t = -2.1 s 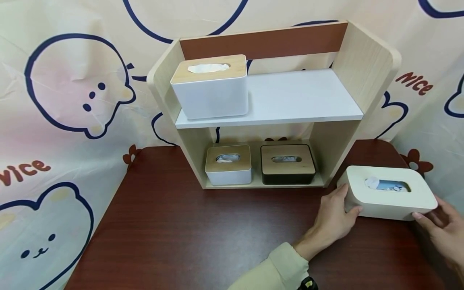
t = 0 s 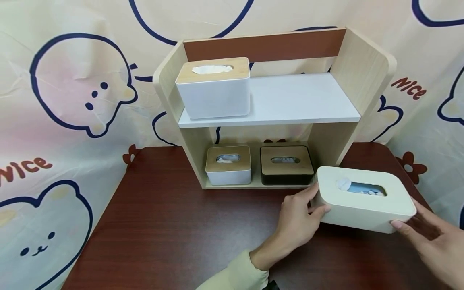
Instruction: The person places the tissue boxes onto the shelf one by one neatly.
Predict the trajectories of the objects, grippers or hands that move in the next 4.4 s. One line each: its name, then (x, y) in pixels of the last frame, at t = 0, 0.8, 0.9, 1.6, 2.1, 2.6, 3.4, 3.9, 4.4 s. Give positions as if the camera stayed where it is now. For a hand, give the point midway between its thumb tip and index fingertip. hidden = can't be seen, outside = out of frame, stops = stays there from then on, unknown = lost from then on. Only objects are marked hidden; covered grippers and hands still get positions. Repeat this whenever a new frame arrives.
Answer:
cream rounded tissue box: (364, 199) (307, 181) (304, 179) (284, 163) (291, 165) (303, 160) (316, 108) (313, 85) (310, 81)
left hand: (321, 192) (268, 179) (264, 178) (243, 167) (245, 169) (248, 164) (253, 111) (259, 84) (260, 77)
right hand: (397, 204) (335, 184) (332, 182) (313, 167) (323, 170) (342, 169) (358, 111) (349, 85) (347, 77)

